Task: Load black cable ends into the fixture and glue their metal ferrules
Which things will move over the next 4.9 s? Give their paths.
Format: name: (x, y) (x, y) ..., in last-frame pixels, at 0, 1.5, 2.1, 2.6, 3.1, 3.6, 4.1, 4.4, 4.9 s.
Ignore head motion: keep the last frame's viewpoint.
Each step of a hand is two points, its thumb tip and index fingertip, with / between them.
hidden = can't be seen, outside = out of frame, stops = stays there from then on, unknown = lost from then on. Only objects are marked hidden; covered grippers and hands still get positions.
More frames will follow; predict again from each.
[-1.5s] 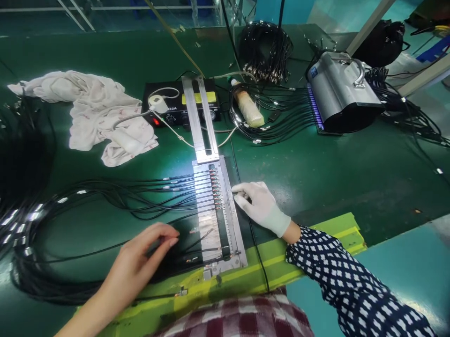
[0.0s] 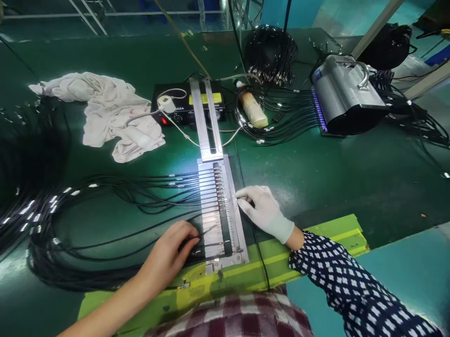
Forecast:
black cable with metal ferrule: (197, 237) (207, 215) (191, 220) hidden hidden hidden hidden hidden hidden
black cable with metal ferrule: hidden hidden (203, 250) (205, 219) (205, 220) (192, 222) hidden hidden hidden
black cable with metal ferrule: hidden hidden hidden hidden hidden (199, 240) (207, 225) stops
left hand: (196, 239)/(196, 241) (204, 228)/(218, 214) (200, 249)/(204, 251) (197, 229)/(212, 222) (196, 231)/(211, 221) (191, 243)/(200, 237) (199, 235)/(212, 226) (198, 233)/(214, 225) (194, 240)/(211, 226)

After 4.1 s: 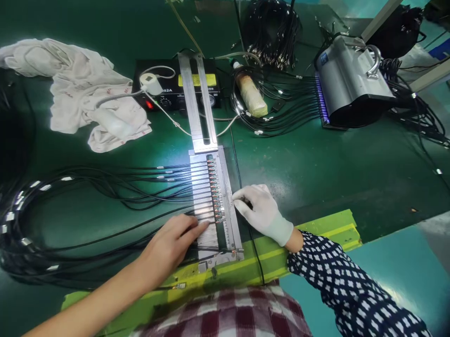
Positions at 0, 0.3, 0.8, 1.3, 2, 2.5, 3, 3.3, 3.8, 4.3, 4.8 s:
black cable with metal ferrule: (200, 223) (201, 221) (200, 222) (189, 224) hidden hidden hidden hidden hidden hidden hidden
black cable with metal ferrule: (202, 249) (202, 249) (202, 249) (199, 235) (199, 228) (197, 227) (185, 228) (185, 228) hidden hidden hidden
black cable with metal ferrule: hidden hidden hidden hidden hidden hidden (179, 239) (182, 243) (203, 232) (205, 231) (203, 234)
left hand: (191, 233)/(206, 223) (190, 231)/(208, 222) (186, 238)/(205, 223) (184, 245)/(199, 235) (179, 242)/(199, 229) (173, 251)/(202, 230) (170, 247)/(175, 242) (164, 261)/(178, 249) (202, 243)/(211, 238) (202, 244)/(214, 236) (190, 252)/(211, 236)

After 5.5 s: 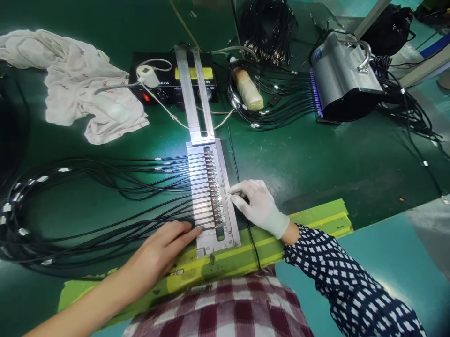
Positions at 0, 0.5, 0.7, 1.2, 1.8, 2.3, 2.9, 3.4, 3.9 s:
black cable with metal ferrule: (199, 228) (199, 228) (199, 229) (183, 233) hidden hidden hidden hidden hidden
black cable with metal ferrule: hidden hidden hidden (156, 276) (196, 236) (199, 234) (200, 231) (197, 235) (197, 230)
left hand: (180, 242)/(201, 231) (183, 242)/(201, 230) (180, 247)/(201, 230) (144, 277)/(155, 269) (182, 251)/(204, 236) (185, 246)/(204, 233) (185, 258)/(207, 236) (179, 254)/(200, 238) (201, 256)/(217, 238)

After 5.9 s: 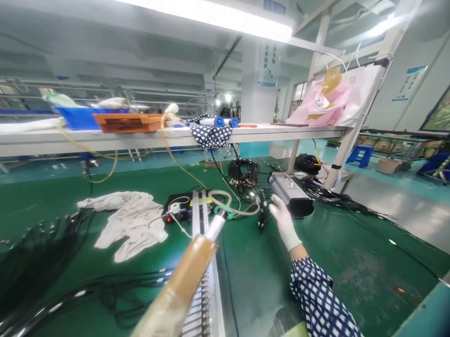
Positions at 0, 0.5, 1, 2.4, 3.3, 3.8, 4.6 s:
glue dispenser syringe with green cap: hidden hidden (317, 241) (272, 239) (233, 240) (226, 256) (225, 255)
white gooseneck lamp: (155, 230) (155, 230) (155, 230) (163, 235) (141, 251) stops
right hand: (273, 204)/(274, 198) (331, 272)/(273, 227) (341, 231)/(308, 225) (278, 226)/(266, 227) (217, 243)/(216, 242) (210, 260)/(207, 253) (211, 260)/(207, 252)

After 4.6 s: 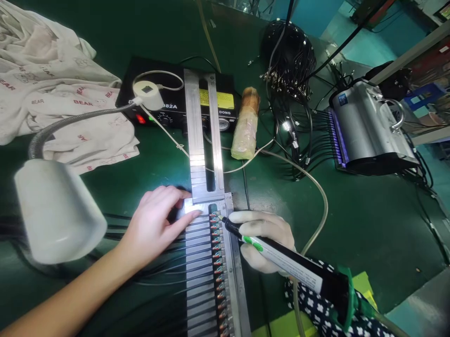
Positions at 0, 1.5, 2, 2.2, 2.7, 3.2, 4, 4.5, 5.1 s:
glue dispenser syringe with green cap: (288, 262) (286, 258) (296, 267) (292, 266) (294, 269) (293, 268) (294, 268) (294, 267) (295, 271)
right hand: (244, 242)/(240, 234) (244, 238)/(241, 230) (249, 249)/(247, 240) (248, 246)/(246, 241) (239, 252)/(242, 241) (239, 251)/(243, 240) (248, 246)/(246, 241) (250, 249)/(248, 242) (249, 252)/(246, 247)

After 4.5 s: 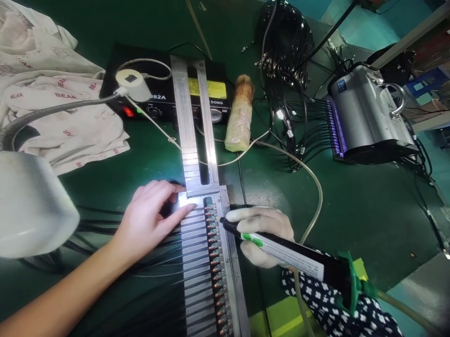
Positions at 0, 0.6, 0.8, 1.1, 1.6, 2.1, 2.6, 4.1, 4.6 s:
glue dispenser syringe with green cap: (287, 255) (288, 259) (288, 260) (290, 263) (288, 259) (301, 274) (288, 273) (288, 271) (291, 281)
right hand: (244, 239)/(241, 232) (242, 242)/(239, 237) (243, 243)/(239, 237) (243, 248)/(240, 241) (243, 242)/(239, 237) (249, 252)/(246, 243) (243, 253)/(239, 247) (244, 255)/(241, 245) (246, 265)/(243, 256)

